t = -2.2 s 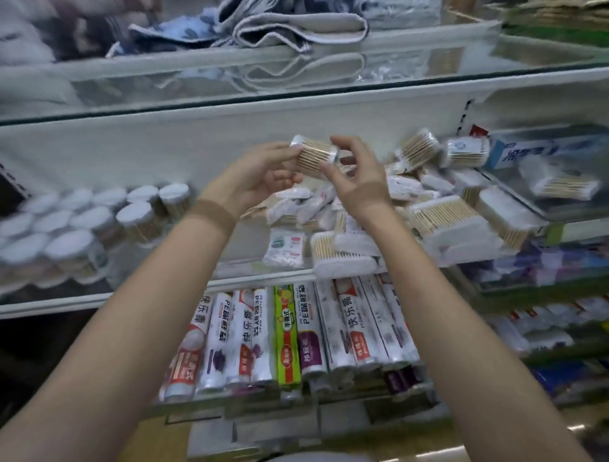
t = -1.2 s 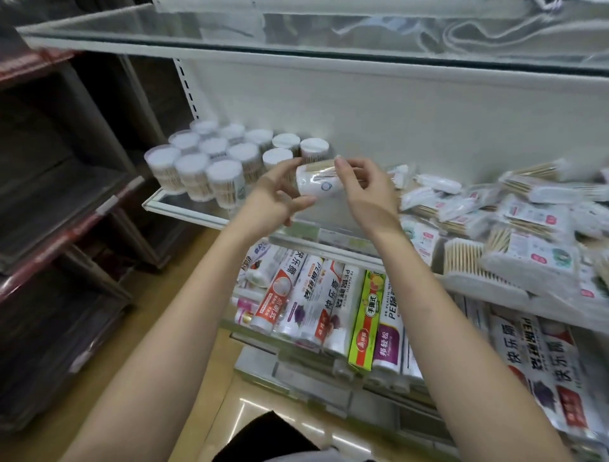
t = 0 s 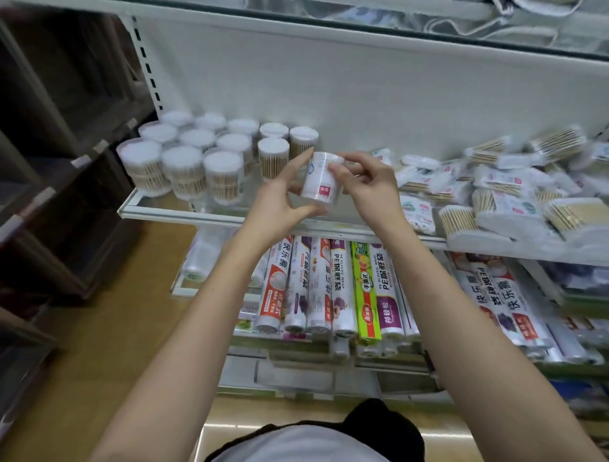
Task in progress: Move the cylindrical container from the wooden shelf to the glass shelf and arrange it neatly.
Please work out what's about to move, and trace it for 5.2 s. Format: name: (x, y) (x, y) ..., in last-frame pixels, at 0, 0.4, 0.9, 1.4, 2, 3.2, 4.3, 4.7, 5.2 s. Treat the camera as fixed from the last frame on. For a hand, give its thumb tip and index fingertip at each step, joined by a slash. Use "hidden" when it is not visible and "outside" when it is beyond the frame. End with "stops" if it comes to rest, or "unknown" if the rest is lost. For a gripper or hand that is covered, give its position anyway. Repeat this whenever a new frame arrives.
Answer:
small cylindrical cotton swab container: (323, 177) (314, 168) (307, 168) (303, 180) (304, 166) (305, 155) stops
left hand: (326, 209)/(313, 149) (319, 189)/(302, 147) (297, 151)/(299, 181) (295, 172)/(296, 166) (293, 183)/(308, 153) (422, 164)/(436, 154) outside outside (607, 183)/(606, 172)
right hand: (330, 163)/(332, 156) (334, 148)/(325, 148) (309, 174)/(317, 156) (307, 182)/(307, 166) (318, 176)/(311, 157) (461, 167)/(457, 154) outside outside outside

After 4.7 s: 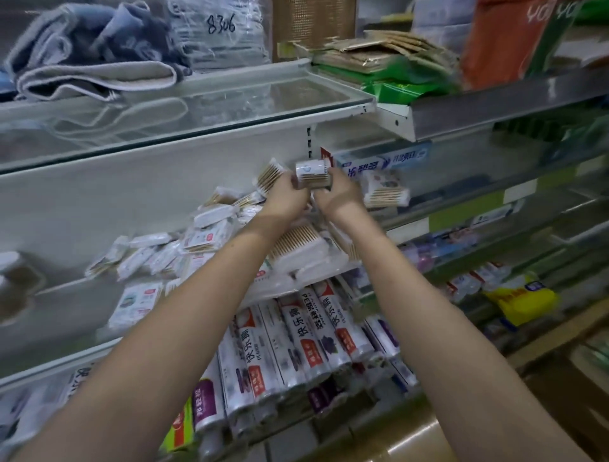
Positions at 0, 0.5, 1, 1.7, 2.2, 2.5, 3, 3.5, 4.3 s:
small cylindrical cotton swab container: (313, 173) (306, 185) (281, 190) (77, 257) outside outside outside outside outside
left hand: (304, 194)/(307, 184) (301, 203)/(303, 191) (273, 204)/(258, 188) (91, 278)/(59, 250) outside outside outside outside outside
right hand: (313, 190)/(317, 176) (317, 202)/(318, 186) (297, 190)/(300, 185) (100, 243)/(109, 245) outside/(11, 321) outside outside outside outside

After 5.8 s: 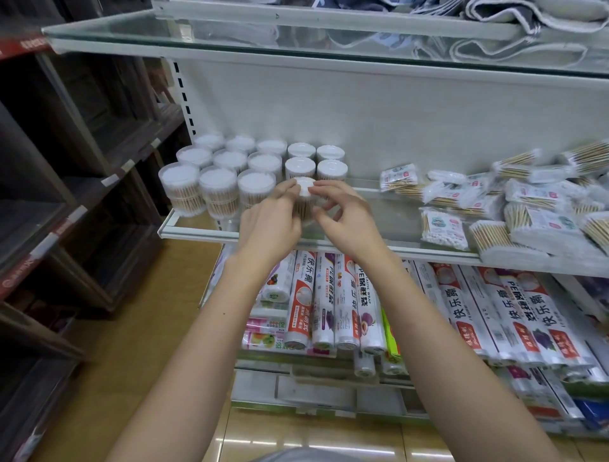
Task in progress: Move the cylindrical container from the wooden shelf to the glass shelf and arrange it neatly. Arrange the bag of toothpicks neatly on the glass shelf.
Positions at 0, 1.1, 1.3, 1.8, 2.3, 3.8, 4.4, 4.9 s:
small cylindrical cotton swab container: (586, 157) (586, 157) (586, 157) (586, 157) (586, 157) (587, 138) (448, 153) (390, 185)
left hand: (290, 211)/(298, 180) (292, 204)/(296, 186) (317, 188)/(325, 180) (458, 196)/(472, 183) (605, 190)/outside (592, 157)/(565, 125) (461, 176)/(443, 153) (410, 205)/(379, 178)
right hand: (317, 209)/(309, 191) (317, 208)/(307, 186) (343, 204)/(331, 179) (502, 201)/(496, 182) outside outside (497, 145)/(490, 150) (426, 173)/(414, 182)

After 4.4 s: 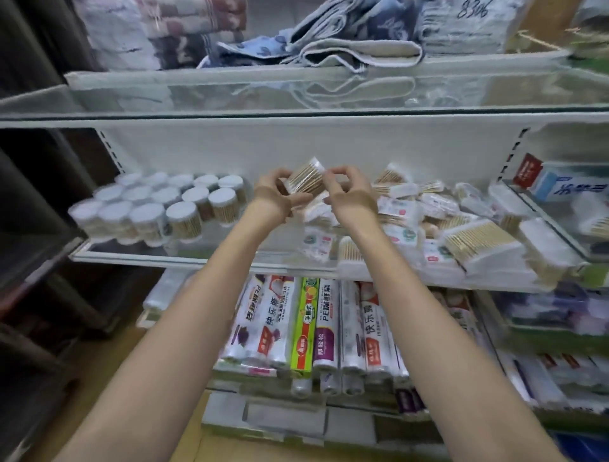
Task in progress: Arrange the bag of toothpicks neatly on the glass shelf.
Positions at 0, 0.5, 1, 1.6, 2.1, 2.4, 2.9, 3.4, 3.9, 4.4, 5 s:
small cylindrical cotton swab container: (305, 178) (251, 209) (250, 220) (257, 224) (253, 221) (256, 221) (259, 221) (252, 224) (252, 225) (257, 220) (251, 220)
left hand: (308, 198)/(297, 179) (253, 226)/(234, 203) (246, 237)/(232, 212) (248, 240)/(234, 208) (249, 225)/(234, 200) (253, 233)/(243, 204) (256, 234)/(242, 207) (257, 241)/(244, 210) (260, 241)/(244, 206) (251, 235)/(239, 213) (230, 215)/(234, 211)
right hand: (325, 169)/(325, 174) (263, 197)/(260, 206) (260, 212)/(260, 210) (268, 214)/(272, 210) (271, 223)/(277, 215) (263, 208)/(267, 221) (265, 214)/(268, 221) (270, 208)/(271, 213) (262, 212)/(271, 216) (248, 226)/(269, 203) (257, 224)/(263, 221)

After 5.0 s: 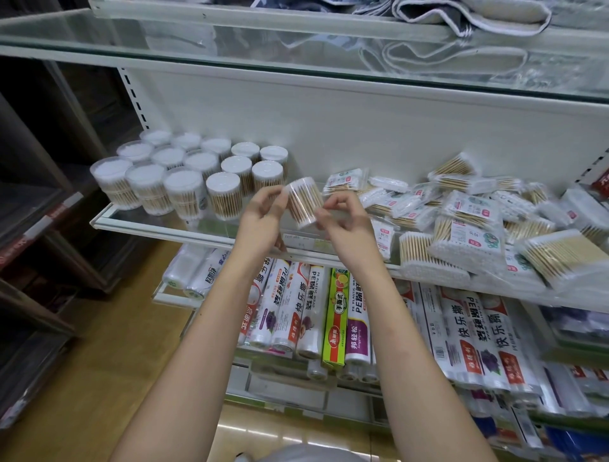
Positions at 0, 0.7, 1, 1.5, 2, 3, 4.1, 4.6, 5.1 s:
small cylindrical cotton swab container: (304, 202) (296, 206) (301, 204) (288, 208) (264, 199) (262, 193) (259, 200) stops
left hand: (285, 195)/(288, 190) (293, 204)/(289, 190) (301, 206)/(300, 192) (278, 210)/(286, 203) (252, 209)/(262, 192) (242, 199)/(256, 186) (343, 181)/(342, 176) (333, 181)/(328, 180) (334, 174)/(335, 181)
right hand: (317, 209)/(325, 207) (289, 223)/(305, 198) (292, 221)/(308, 203) (296, 222)/(295, 194) (267, 219)/(268, 192) (256, 215)/(259, 189) (351, 175)/(348, 167) (350, 172)/(350, 159) (352, 166)/(355, 168)

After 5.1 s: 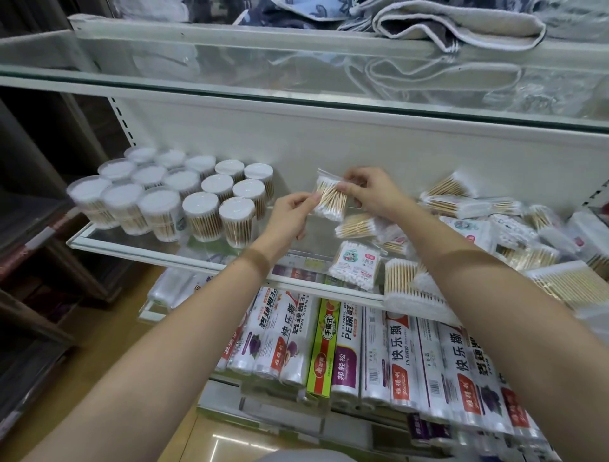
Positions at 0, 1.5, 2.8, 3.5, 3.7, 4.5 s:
left hand: (318, 194)/(320, 201) (325, 209)/(321, 197) (315, 209)/(315, 202) (315, 197)/(320, 212) (324, 205)/(323, 211) (322, 208)/(322, 203)
right hand: (338, 185)/(343, 187) (350, 182)/(342, 177) (349, 198)/(345, 186) (349, 184)/(350, 189) (345, 176)/(345, 176) (339, 186)/(347, 177)

